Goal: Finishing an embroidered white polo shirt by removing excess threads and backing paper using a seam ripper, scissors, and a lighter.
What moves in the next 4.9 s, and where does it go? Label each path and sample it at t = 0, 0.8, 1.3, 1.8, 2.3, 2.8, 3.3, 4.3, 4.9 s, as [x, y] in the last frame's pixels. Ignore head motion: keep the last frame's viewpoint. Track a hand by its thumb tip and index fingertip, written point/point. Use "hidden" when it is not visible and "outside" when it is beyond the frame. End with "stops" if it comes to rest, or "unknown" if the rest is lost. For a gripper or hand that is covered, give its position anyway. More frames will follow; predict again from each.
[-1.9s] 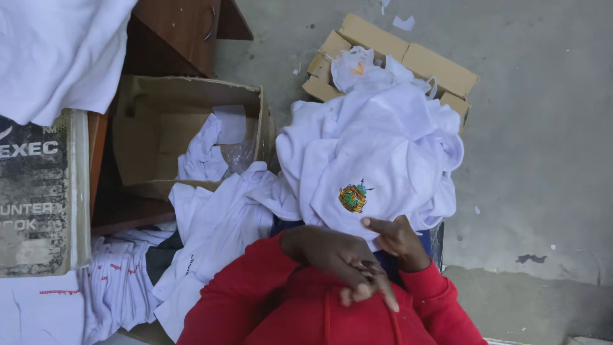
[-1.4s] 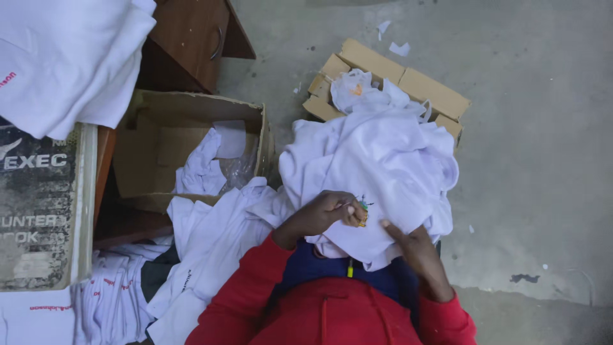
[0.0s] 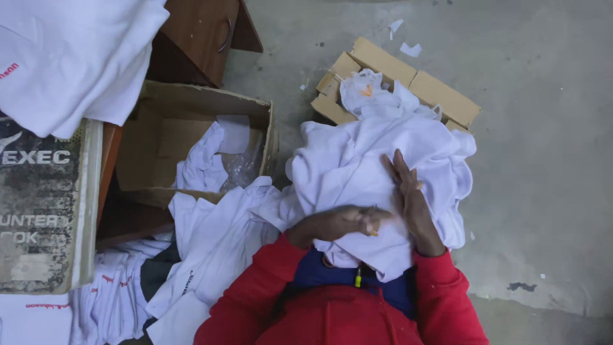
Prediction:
small thread snips with pink handle: [369, 221] hidden hidden hidden [254, 172] [328, 178] [391, 184] hidden [357, 209]
white polo shirt with embroidered crest: [378, 190] [428, 247] [443, 263] [454, 275] [421, 258] hidden hidden hidden hidden
white polo shirt with embroidered crest: [202, 163] [202, 163] [241, 128] [241, 141] [332, 141] [420, 210] [428, 214] [438, 210] [442, 214]
left hand: [358, 209]/[371, 198] [273, 145]/[270, 143] [265, 142]/[260, 142] [235, 153]/[233, 155] [266, 168]/[262, 171] [379, 285]/[384, 286] [389, 188]/[391, 186] [379, 192]/[355, 206] [373, 206]/[365, 213]
right hand: [416, 176]/[391, 149] [421, 281]/[439, 253] unknown

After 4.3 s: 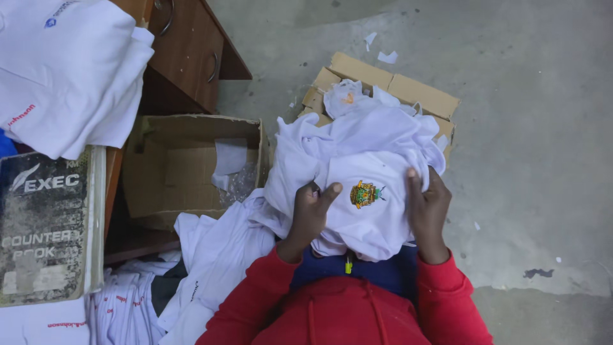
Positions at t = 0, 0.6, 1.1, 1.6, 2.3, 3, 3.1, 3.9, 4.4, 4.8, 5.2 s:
small thread snips with pink handle: hidden [323, 204] [316, 188] [368, 221] [357, 208] [346, 205] [350, 206] [347, 205] [350, 201] stops
left hand: [340, 184]/[320, 201] [336, 198]/[331, 207] [319, 199]/[320, 173] [371, 228]/[382, 208] [359, 213]/[360, 200] [346, 209]/[349, 200] [347, 211]/[349, 204] [344, 210]/[348, 205] [349, 205]/[353, 197] stops
right hand: [411, 172]/[409, 173] [414, 191]/[428, 177] [400, 181]/[400, 187] [389, 189]/[389, 172] [372, 178]/[368, 176] [369, 176]/[366, 176] [369, 176]/[367, 177] [370, 184]/[368, 177] [366, 193]/[369, 173] stops

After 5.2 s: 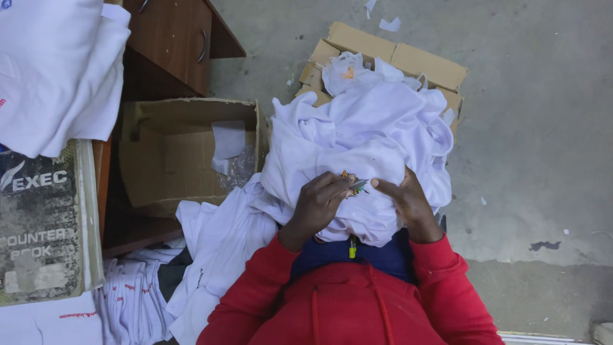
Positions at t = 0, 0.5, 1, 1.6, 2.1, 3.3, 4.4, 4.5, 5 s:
right hand: [369, 182]/[373, 157] [373, 176]/[375, 156] [378, 174]/[375, 156] [379, 172]/[375, 153] [373, 178]/[372, 157] [365, 189]/[368, 157] stops

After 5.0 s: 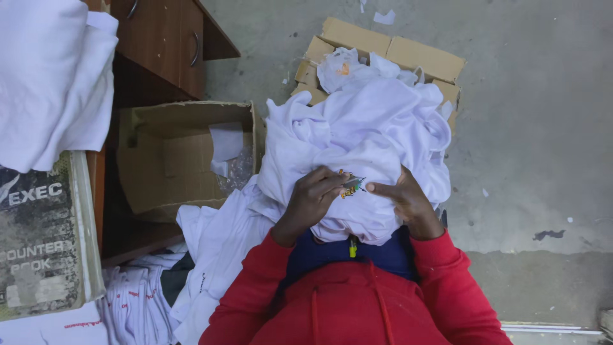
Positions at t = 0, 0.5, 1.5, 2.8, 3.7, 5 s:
left hand: [344, 187]/[350, 178] [350, 193]/[354, 183] [347, 181]/[345, 165] [347, 197]/[347, 173] [351, 195]/[355, 179] [347, 191]/[352, 176]
right hand: [362, 188]/[367, 156] [361, 188]/[366, 156] [351, 197]/[353, 172] [377, 193]/[370, 162] stops

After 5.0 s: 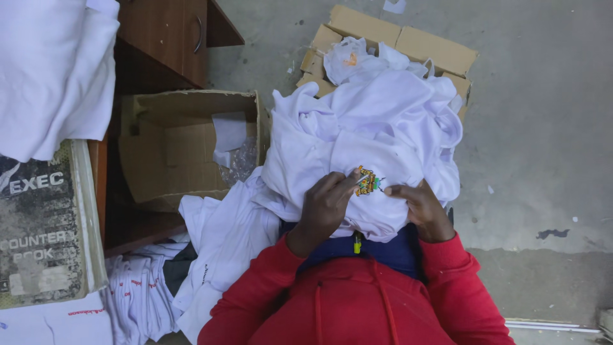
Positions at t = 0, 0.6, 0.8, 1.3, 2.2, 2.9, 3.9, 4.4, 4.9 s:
small thread snips with pink handle: [356, 181] [352, 184] [354, 183] [352, 184] [356, 180] [356, 185] [360, 191] [367, 188] [359, 181]
left hand: [356, 187]/[361, 171] [357, 190]/[360, 172] [356, 188]/[358, 170] [356, 187]/[359, 171] [357, 187]/[358, 171] [356, 193]/[356, 177] [364, 196]/[366, 180] [369, 199]/[370, 181] [358, 191]/[360, 174]
right hand: [385, 189]/[383, 156] [385, 192]/[381, 159] [385, 193]/[382, 160] [385, 192]/[381, 157] [388, 191]/[382, 158] [398, 189]/[391, 159] [400, 190]/[390, 165] [397, 186]/[391, 159] [400, 183]/[389, 164]

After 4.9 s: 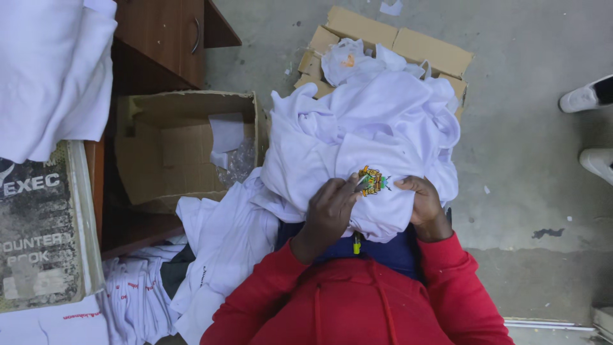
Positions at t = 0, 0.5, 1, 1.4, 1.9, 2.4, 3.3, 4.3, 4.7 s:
small thread snips with pink handle: [357, 183] [357, 184] [353, 185] [348, 180] [345, 177] [344, 175] [348, 176] [357, 190] [358, 189]
left hand: [356, 193]/[358, 176] [357, 192]/[358, 176] [357, 191]/[361, 176] [353, 190]/[357, 175] [351, 186]/[359, 173] [350, 184]/[357, 169] [351, 181]/[358, 173] [361, 200]/[358, 183] [362, 198]/[359, 181]

